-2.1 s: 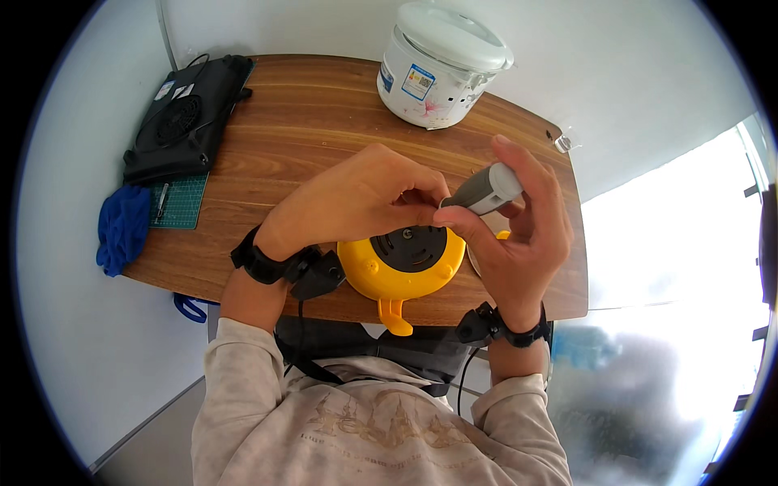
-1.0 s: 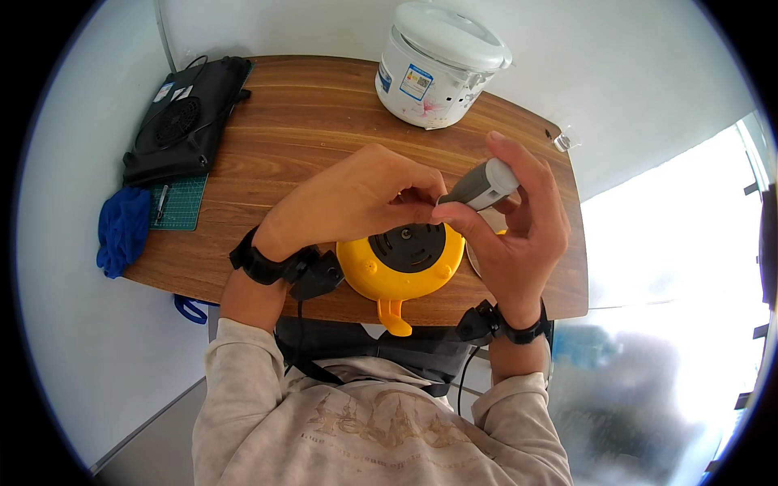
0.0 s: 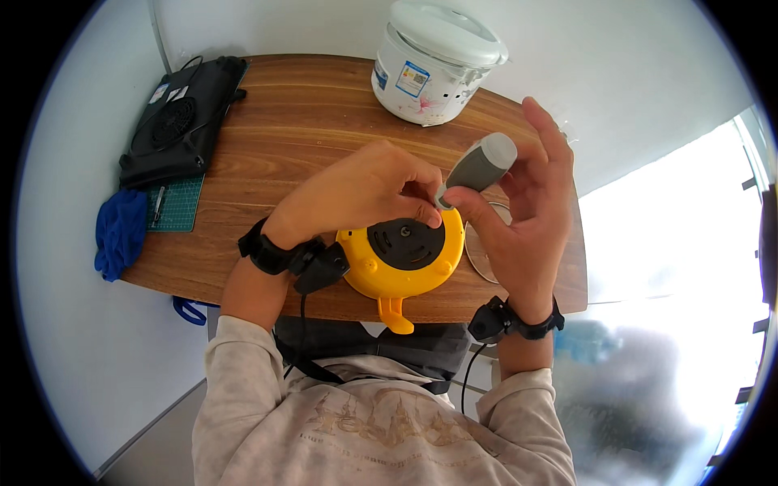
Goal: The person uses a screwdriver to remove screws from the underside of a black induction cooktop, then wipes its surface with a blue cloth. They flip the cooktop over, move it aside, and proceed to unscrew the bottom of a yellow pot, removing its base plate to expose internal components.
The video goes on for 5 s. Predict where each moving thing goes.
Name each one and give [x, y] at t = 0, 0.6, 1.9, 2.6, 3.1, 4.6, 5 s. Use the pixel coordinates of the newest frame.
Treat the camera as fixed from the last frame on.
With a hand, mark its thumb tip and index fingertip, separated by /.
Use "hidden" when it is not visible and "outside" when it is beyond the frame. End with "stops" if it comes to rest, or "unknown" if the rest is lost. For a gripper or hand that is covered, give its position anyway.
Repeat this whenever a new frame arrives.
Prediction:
grey and white screwdriver: [447, 196] [449, 195] [457, 193] [447, 215] [437, 186] [449, 174] [448, 179]
yellow electric pot: [400, 249] [400, 249] [400, 249] [395, 243] [394, 237] stops
left hand: [436, 221]/[436, 206] [427, 224]/[434, 206] [414, 201]/[426, 193] [441, 231]/[465, 192] [454, 205]/[452, 157] [450, 186]/[454, 158] [443, 183]/[454, 155]
right hand: [444, 192]/[493, 119] [447, 194]/[509, 111] [419, 203]/[444, 213] [416, 226]/[431, 200] [415, 209]/[431, 204] [417, 201]/[424, 195] [416, 204]/[425, 199]

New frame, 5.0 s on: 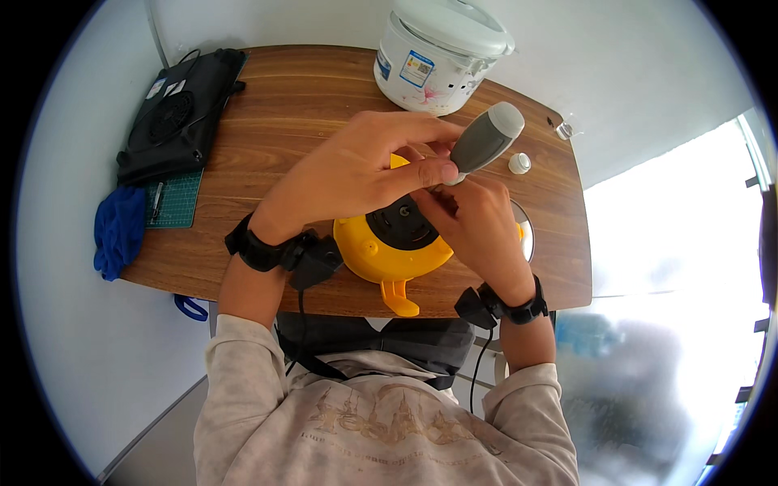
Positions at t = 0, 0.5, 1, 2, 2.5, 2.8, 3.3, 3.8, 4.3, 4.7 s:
grey and white screwdriver: [455, 171] [446, 178] [458, 170] [498, 175] [507, 175] [550, 186] [539, 211] [545, 237] [549, 255] [550, 262]
left hand: [450, 176]/[461, 147] [464, 219]/[468, 150] [453, 195]/[458, 147] [404, 210]/[415, 193] [411, 210]/[416, 196] [392, 176]/[396, 166] [305, 160]/[303, 158] [305, 178]/[305, 176] [375, 186]/[376, 177] [429, 218]/[428, 203]
right hand: [421, 197]/[431, 192] [414, 206]/[426, 202] [423, 202]/[437, 204] [448, 201]/[449, 195] [447, 195]/[448, 191] [477, 180]/[472, 182] [488, 206]/[481, 211] [497, 230]/[489, 234] [506, 246]/[495, 249] [508, 253]/[499, 257]

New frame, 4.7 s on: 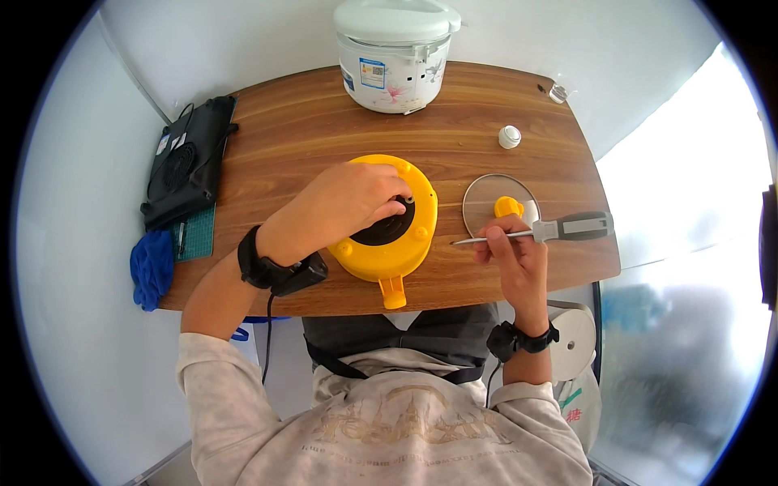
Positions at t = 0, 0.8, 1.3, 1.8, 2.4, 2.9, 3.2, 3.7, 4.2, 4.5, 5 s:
grey and white screwdriver: [541, 231] [532, 240] [493, 201] [468, 215] [472, 218] [473, 213] [491, 231] [493, 241] [488, 242] [483, 242] [501, 229]
round black base plate: [382, 216] [382, 216] [382, 216] [382, 216] [382, 216] [388, 200] [386, 201] [384, 204] [378, 192] [347, 182] [245, 203]
small metal washer: [408, 199] [310, 190] [285, 252] stops
left hand: [401, 209]/[402, 195] [305, 196]/[296, 195] [280, 252]/[276, 251] [280, 247]/[276, 245] [379, 231]/[374, 203] [404, 231]/[409, 216] [408, 228]/[410, 218] [412, 240]/[414, 214] [389, 238]/[402, 206] [351, 226]/[376, 188] [263, 219]/[255, 194]
right hand: [490, 229]/[484, 235] [480, 239]/[477, 247] [435, 216]/[441, 210] [419, 226]/[424, 220] [423, 224]/[426, 218] [480, 216]/[482, 183] [518, 223]/[522, 219] [491, 256]/[496, 232] [485, 259]/[490, 229] [484, 259]/[495, 230] [497, 241]/[505, 224]

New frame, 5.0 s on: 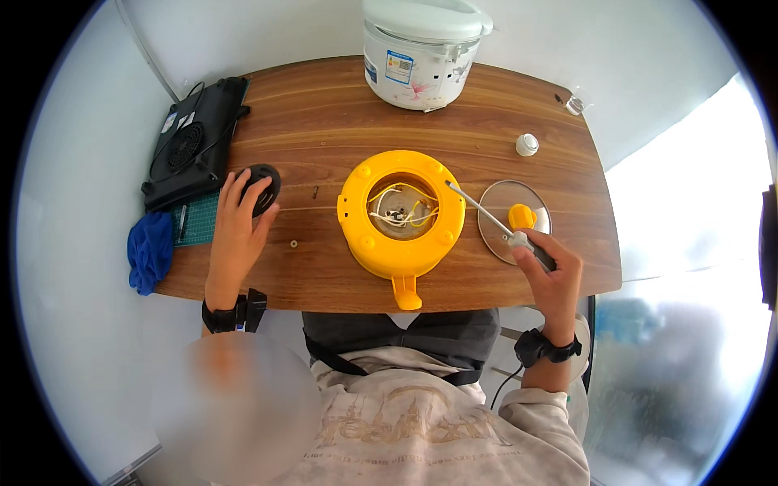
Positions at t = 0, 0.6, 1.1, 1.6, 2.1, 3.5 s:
grey and white screwdriver: [517, 238] [508, 175] [497, 121] [450, 154] [424, 159] [420, 167]
round black base plate: [257, 191] [271, 202] [286, 160] stops
left hand: [272, 208]/[266, 182] [284, 224]/[276, 197] [306, 190]/[306, 175] [392, 182]/[400, 151] [391, 182]/[400, 156] [390, 194]/[405, 153]
right hand: [512, 249]/[521, 233] [515, 179]/[516, 178] [516, 130]/[536, 98] [458, 148]/[477, 108] [424, 163]/[441, 124] [435, 168]/[447, 108]

